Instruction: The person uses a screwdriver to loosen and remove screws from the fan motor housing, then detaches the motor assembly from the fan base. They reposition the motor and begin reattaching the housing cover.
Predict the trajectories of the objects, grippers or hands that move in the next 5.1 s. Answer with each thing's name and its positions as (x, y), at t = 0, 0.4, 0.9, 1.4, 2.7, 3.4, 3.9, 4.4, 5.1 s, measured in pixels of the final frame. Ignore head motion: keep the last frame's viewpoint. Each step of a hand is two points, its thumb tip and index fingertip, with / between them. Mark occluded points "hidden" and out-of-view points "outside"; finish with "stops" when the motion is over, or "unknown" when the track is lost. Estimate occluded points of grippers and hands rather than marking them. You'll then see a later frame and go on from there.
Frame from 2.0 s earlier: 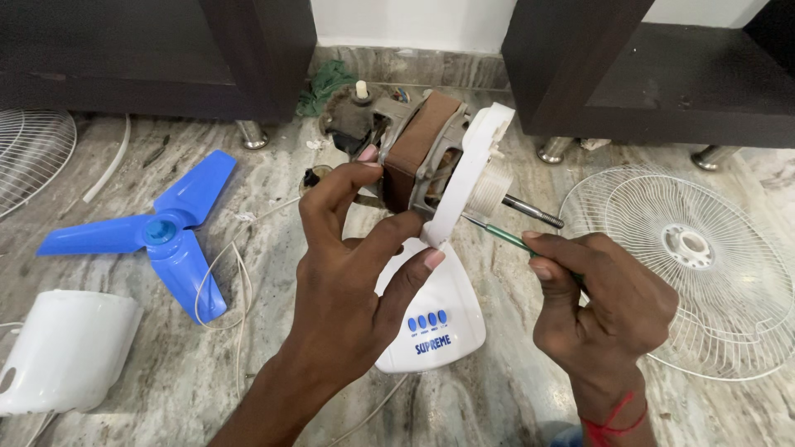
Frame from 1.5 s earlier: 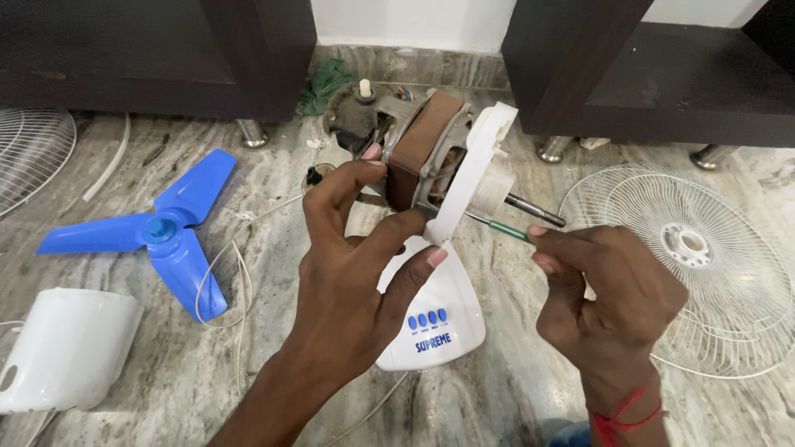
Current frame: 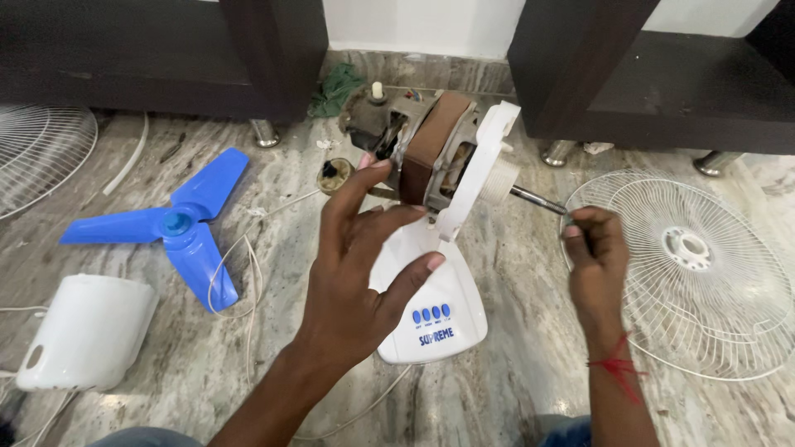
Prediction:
green screwdriver: (568, 222) (483, 280) (415, 313) (403, 321) (420, 333) (462, 292) (592, 239) (607, 253) (562, 252)
small screw: hidden hidden hidden hidden (388, 302) (428, 283) (576, 205) (579, 214) (481, 206)
left hand: (434, 258)/(415, 221) (331, 261)/(313, 246) (273, 306)/(274, 294) (259, 359)/(253, 350) (380, 300)/(383, 304) (405, 298)/(409, 300) (444, 277)/(393, 203) (441, 250)/(403, 190) (420, 227)/(417, 206)
right hand: (569, 228)/(575, 219) (463, 280)/(471, 281) (402, 319)/(416, 311) (394, 330)/(399, 322) (385, 327)/(389, 305) (437, 285)/(436, 275) (588, 211)/(567, 201) (590, 220)/(569, 216) (496, 215)/(497, 200)

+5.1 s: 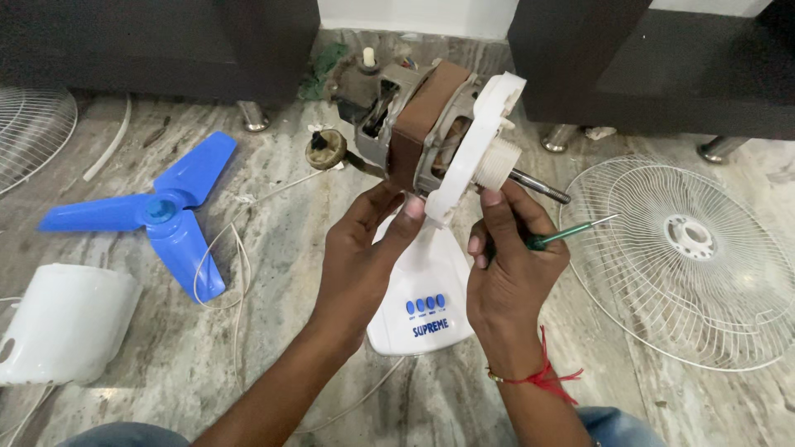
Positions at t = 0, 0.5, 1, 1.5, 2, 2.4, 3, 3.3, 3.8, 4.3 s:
green screwdriver: (562, 235) (545, 221) (542, 210) (535, 195) (522, 191) (514, 191) (519, 193) (520, 194) (557, 200) (553, 191)
left hand: (414, 208)/(411, 187) (433, 218)/(416, 184) (433, 220)/(425, 198) (435, 222)/(421, 196) (440, 229)/(422, 197) (442, 231)/(423, 199) (446, 232)/(425, 200) (447, 234)/(426, 199) (437, 233)/(413, 197) (443, 239)/(412, 198)
right hand: (493, 196)/(495, 181) (483, 190)/(484, 180) (483, 186)/(479, 175) (481, 187)/(473, 175) (486, 187)/(480, 176) (483, 188)/(478, 186) (485, 185)/(481, 180) (486, 192)/(485, 179) (541, 219)/(546, 170) (555, 201)/(565, 181)

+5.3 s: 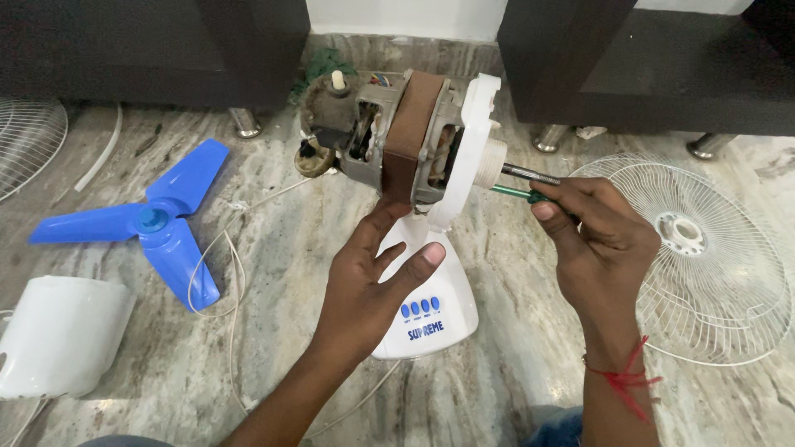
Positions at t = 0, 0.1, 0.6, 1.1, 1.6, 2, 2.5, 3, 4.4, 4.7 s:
green screwdriver: (532, 196) (533, 196) (544, 197) (537, 197) (545, 196) (548, 196) (546, 192) (546, 195) stops
right hand: (534, 204)/(541, 182) (533, 203)/(541, 184) (541, 200)/(566, 173) (547, 197)/(559, 172) (561, 192)/(604, 174) (572, 201)/(596, 176) (571, 192)/(584, 183) (563, 204)/(591, 179) (577, 198)/(606, 165) (581, 191)/(589, 175)

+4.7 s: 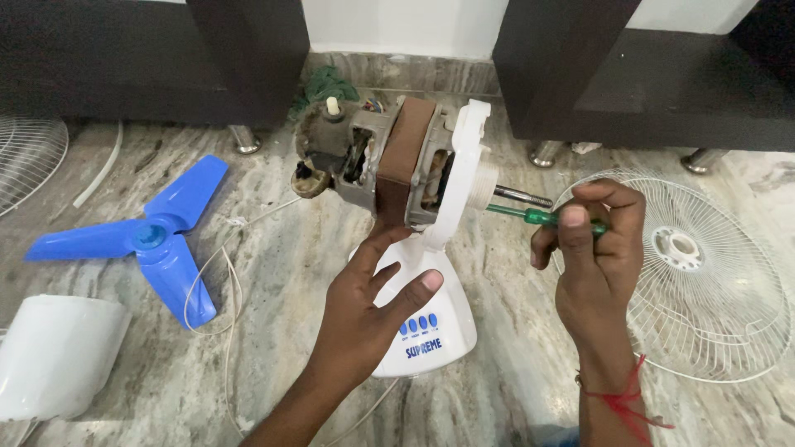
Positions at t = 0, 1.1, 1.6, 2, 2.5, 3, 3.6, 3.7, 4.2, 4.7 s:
right hand: (573, 210)/(581, 193) (577, 221)/(580, 208) (594, 211)/(566, 227) (585, 211)/(561, 228) (579, 216)/(570, 209) (573, 220)/(575, 212) (580, 227)/(576, 219) (581, 224)/(574, 220) (587, 226)/(578, 220) (540, 214)/(545, 220)

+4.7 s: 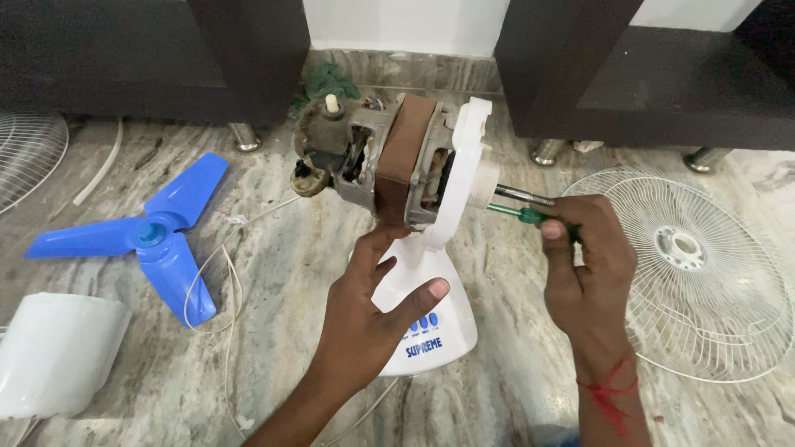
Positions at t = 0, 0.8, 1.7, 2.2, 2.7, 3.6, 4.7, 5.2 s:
green screwdriver: (532, 216) (499, 212) (491, 213) (492, 211) (489, 213) (489, 213) (577, 240) (508, 278)
left hand: (442, 285)/(405, 227) (451, 299)/(377, 221) (464, 318)/(379, 202) (464, 325)/(385, 208) (467, 329)/(383, 208) (472, 335)/(383, 207) (464, 336)/(393, 208) (451, 332)/(384, 210)
right hand: (542, 211)/(546, 217) (503, 217)/(506, 208) (501, 212)/(498, 203) (503, 208)/(505, 202) (506, 207)/(501, 204) (513, 211)/(501, 203) (553, 228)/(555, 217) (512, 285)/(503, 266)

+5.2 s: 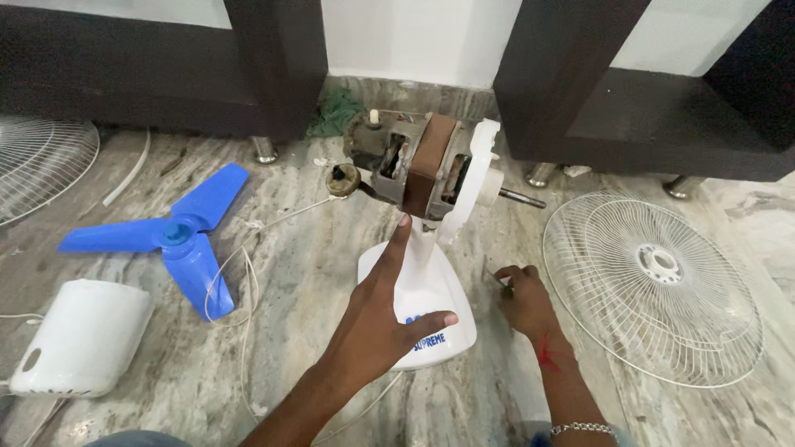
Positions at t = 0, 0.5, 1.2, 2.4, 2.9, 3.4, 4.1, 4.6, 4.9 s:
white table fan with exposed motor: (429, 205) (429, 205) (426, 208) (408, 224) (405, 225) (400, 223) (387, 217) stops
green screwdriver: (504, 284) (505, 291) (507, 301) stops
left hand: (455, 321)/(399, 215) (421, 318)/(378, 244) (408, 389)/(373, 310) (360, 363)/(352, 305) (397, 382)/(351, 301) (368, 378)/(355, 290) (357, 354)/(345, 269) (354, 354)/(355, 291) (346, 345)/(356, 283)
right hand: (507, 295)/(499, 277) (472, 279)/(481, 259) (442, 301)/(466, 296) (422, 291)/(447, 259) (402, 284)/(419, 245) (403, 286)/(430, 245) (392, 289)/(426, 242) (411, 288)/(418, 257) (399, 284)/(419, 257)

